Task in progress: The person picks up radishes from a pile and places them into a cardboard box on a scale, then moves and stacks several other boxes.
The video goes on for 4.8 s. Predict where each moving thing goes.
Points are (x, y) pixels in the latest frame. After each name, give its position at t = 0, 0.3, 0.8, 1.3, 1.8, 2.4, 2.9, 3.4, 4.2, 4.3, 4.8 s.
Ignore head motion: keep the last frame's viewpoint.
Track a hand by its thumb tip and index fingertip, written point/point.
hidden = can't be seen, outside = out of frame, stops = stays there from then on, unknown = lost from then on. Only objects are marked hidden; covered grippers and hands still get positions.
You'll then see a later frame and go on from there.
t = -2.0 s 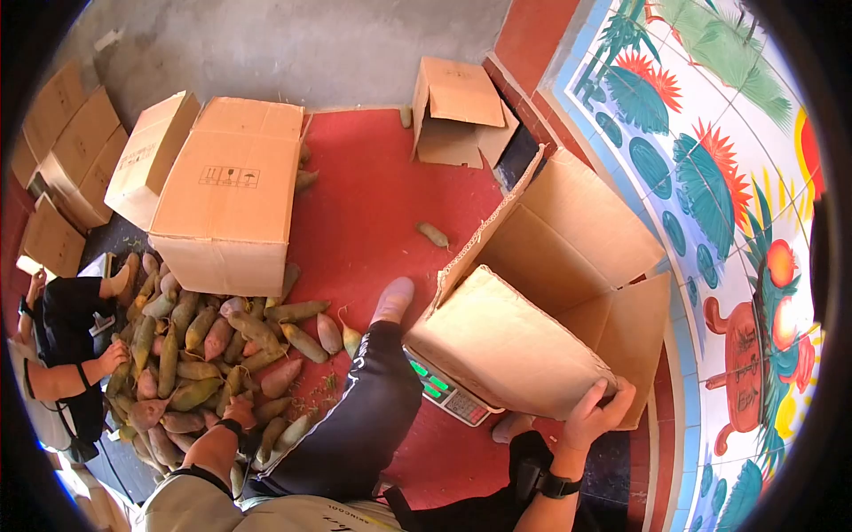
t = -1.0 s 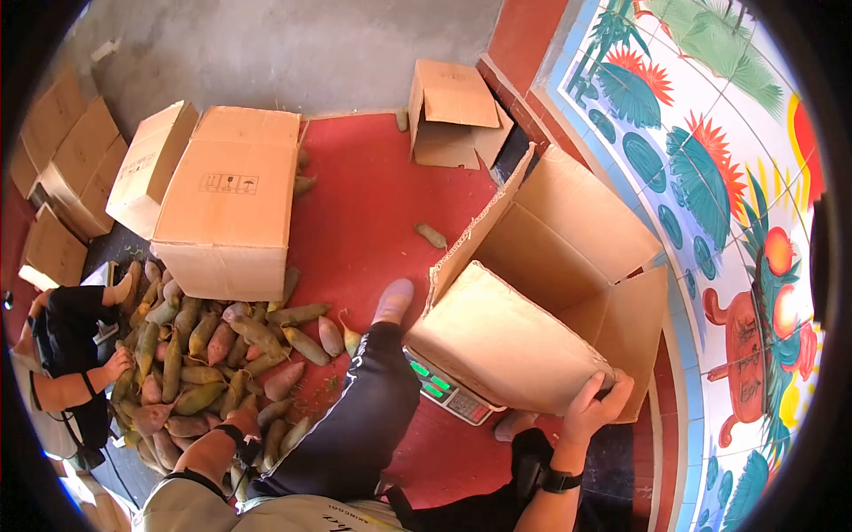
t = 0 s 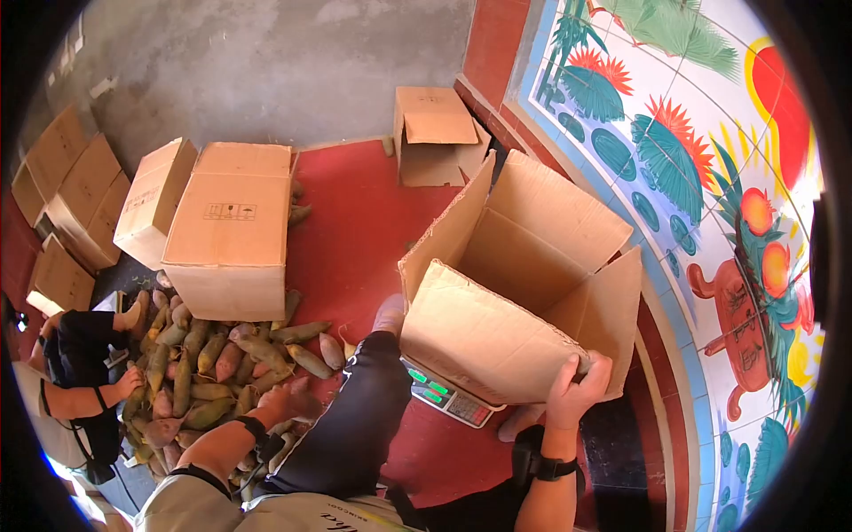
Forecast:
large pinkish-brown radish: (301, 403) (304, 415) (304, 413) (296, 385) (326, 231) (501, 279) (488, 293) hidden hidden hidden hidden
left hand: (300, 411)/(286, 388) (304, 418)/(305, 392) (314, 409)/(305, 382) (288, 392)/(276, 377) (286, 267)/(280, 246) (488, 282)/(488, 243) (485, 282)/(480, 276) (406, 326)/(421, 311) (256, 420)/(254, 418) (260, 429)/(258, 425) (224, 421)/(217, 404)

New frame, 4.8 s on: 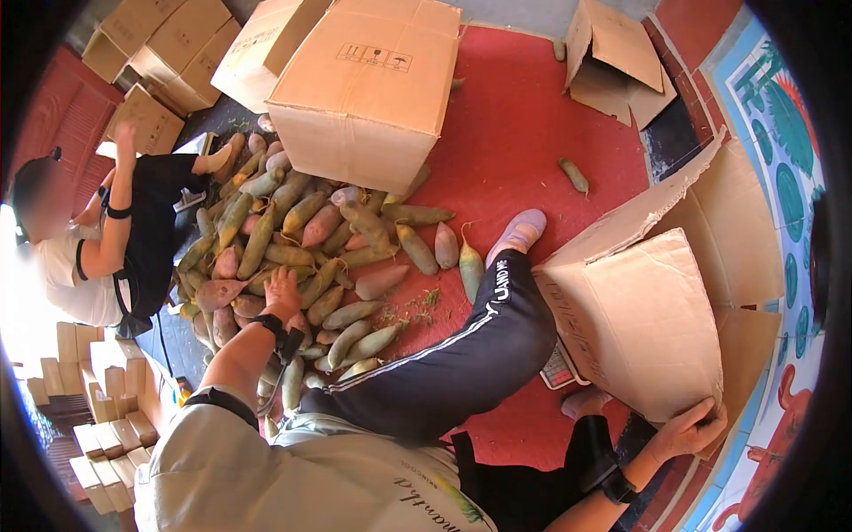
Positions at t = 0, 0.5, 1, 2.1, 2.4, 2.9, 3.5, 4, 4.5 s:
long green radish: (325, 305) (325, 305) (325, 305) (326, 304) (337, 279) (363, 288) (387, 251) (712, 180) hidden
left hand: (295, 294)/(293, 273) (293, 292)/(295, 267) (329, 277)/(332, 254) (313, 296)/(315, 285) (326, 276)/(329, 264) (351, 288)/(354, 269) (362, 247)/(361, 232) (604, 122)/(601, 96) (680, 304)/(714, 274)
right hand: (714, 399)/(718, 400) (715, 399)/(720, 401) (716, 398)/(720, 400) (709, 405)/(712, 403) (705, 406)/(711, 406) (701, 413)/(710, 415) (703, 419)/(704, 422) stops

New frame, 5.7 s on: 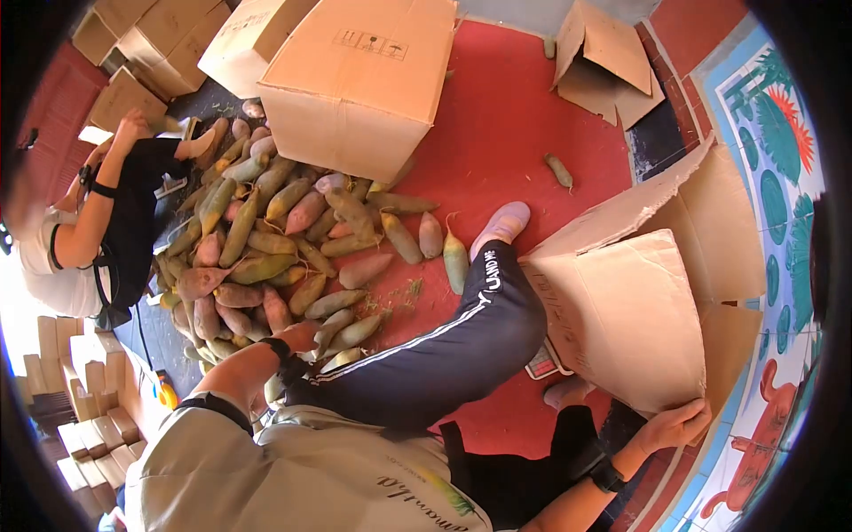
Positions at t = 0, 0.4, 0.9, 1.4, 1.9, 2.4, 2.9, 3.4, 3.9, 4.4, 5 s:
pale green radish: (333, 327) (334, 324) (338, 318) (459, 220) (726, 283) hidden hidden hidden hidden hidden hidden
plump pink radish: (201, 282) (201, 282) (201, 282) (201, 282) (201, 282) (201, 282) (201, 282) (201, 282) (194, 283) (308, 264) (646, 162)
left hand: (315, 344)/(325, 331) (321, 356)/(334, 340) (338, 339)/(342, 326) (431, 273)/(440, 240) (695, 334)/(717, 281) (466, 275)/(475, 263) (273, 302)/(273, 296) (238, 289)/(227, 261) (228, 291)/(227, 290) (284, 244)/(291, 240) (516, 62)/(527, 136)

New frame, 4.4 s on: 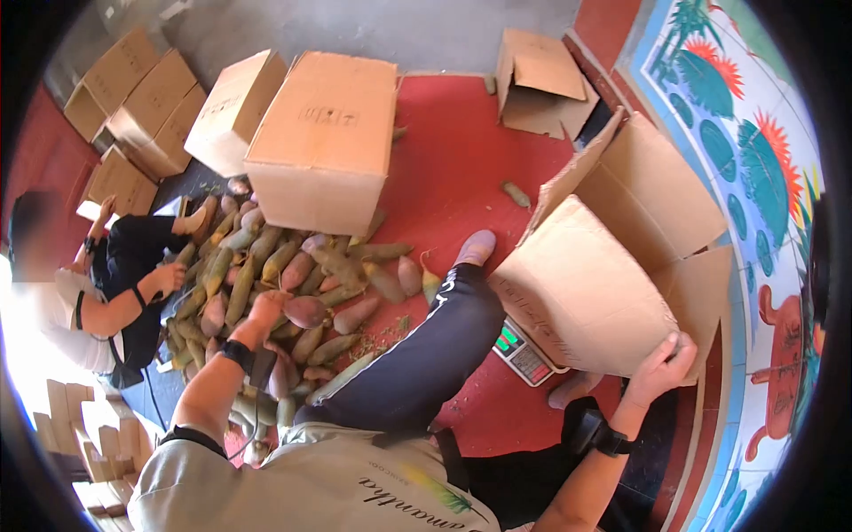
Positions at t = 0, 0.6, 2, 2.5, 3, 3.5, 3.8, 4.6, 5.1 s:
plump pink radish: (304, 311) (493, 145) hidden hidden hidden hidden hidden hidden hidden
small brownish radish: hidden hidden hidden hidden hidden hidden (318, 355) (336, 312) (320, 315)
left hand: (281, 296)/(286, 293) (386, 118)/(401, 157) (353, 340)/(356, 334) (333, 386)/(342, 379) (316, 386)/(328, 380) (304, 386)/(304, 374) (312, 360)/(306, 345) (332, 314)/(316, 295) (298, 315)/(293, 300)

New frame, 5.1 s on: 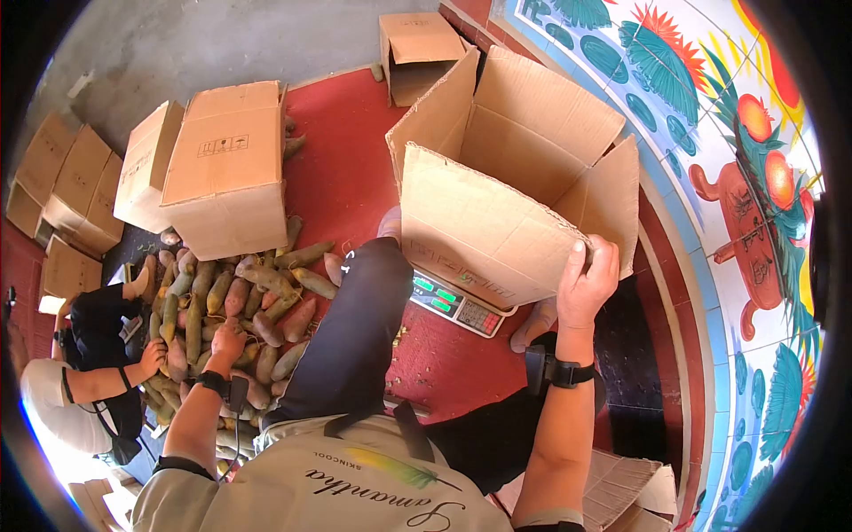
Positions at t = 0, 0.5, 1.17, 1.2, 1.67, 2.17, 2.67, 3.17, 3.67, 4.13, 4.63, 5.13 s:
empty open cardboard box: (619, 492) (619, 492) (619, 492) (619, 492) (619, 492) (619, 492) (619, 492) (619, 492) (619, 492) (619, 492) (618, 475) (617, 458)
left hand: (244, 334)/(236, 322) (270, 322)/(268, 313) (268, 318)/(268, 310) (267, 314)/(267, 306) (316, 255)/(311, 224) (338, 266)/(332, 227) (344, 268)/(340, 231) (348, 259)/(356, 229) (363, 257)/(370, 228) (385, 274)/(396, 242) unknown
right hand: (581, 243)/(589, 239) (599, 268)/(612, 257) (605, 310)/(619, 300) (603, 309)/(618, 299) (588, 302)/(600, 293) (580, 295)/(591, 287) (585, 297)/(595, 289) (603, 307)/(613, 304) (623, 392)/(627, 396) (650, 436)/(662, 436) unknown

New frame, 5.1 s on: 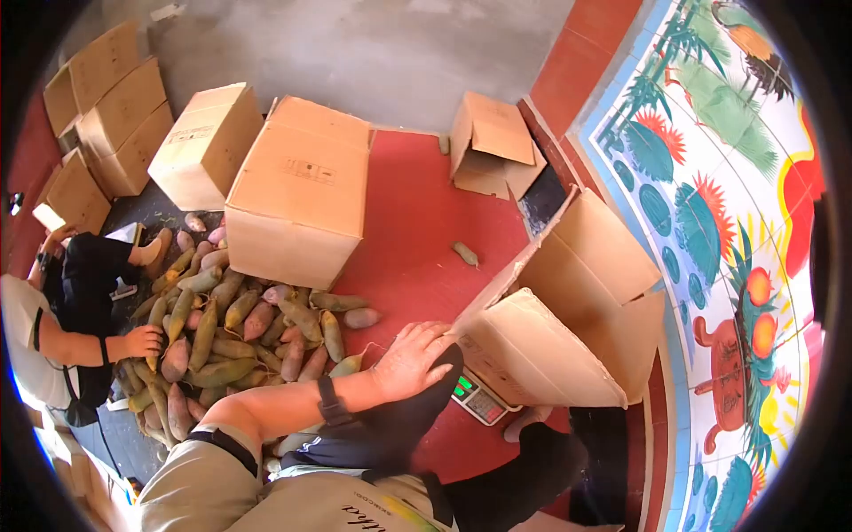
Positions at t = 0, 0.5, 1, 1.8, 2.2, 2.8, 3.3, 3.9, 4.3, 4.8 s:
empty open cardboard box: outside (583, 523) (585, 522) outside (609, 531) (722, 496) (736, 155) (402, 68) (440, 98) (446, 106)
left hand: (447, 367)/(457, 336) (448, 368)/(457, 337) (447, 368)/(459, 340) (454, 372)/(466, 344) (476, 385)/(491, 355) (525, 455)/(556, 424) (591, 336)/(563, 201) (404, 191)/(377, 173) (402, 175)/(445, 184) (419, 183)/(432, 198)
right hand: (600, 526)/(601, 530) (595, 523)/(597, 527) outside outside outside unknown

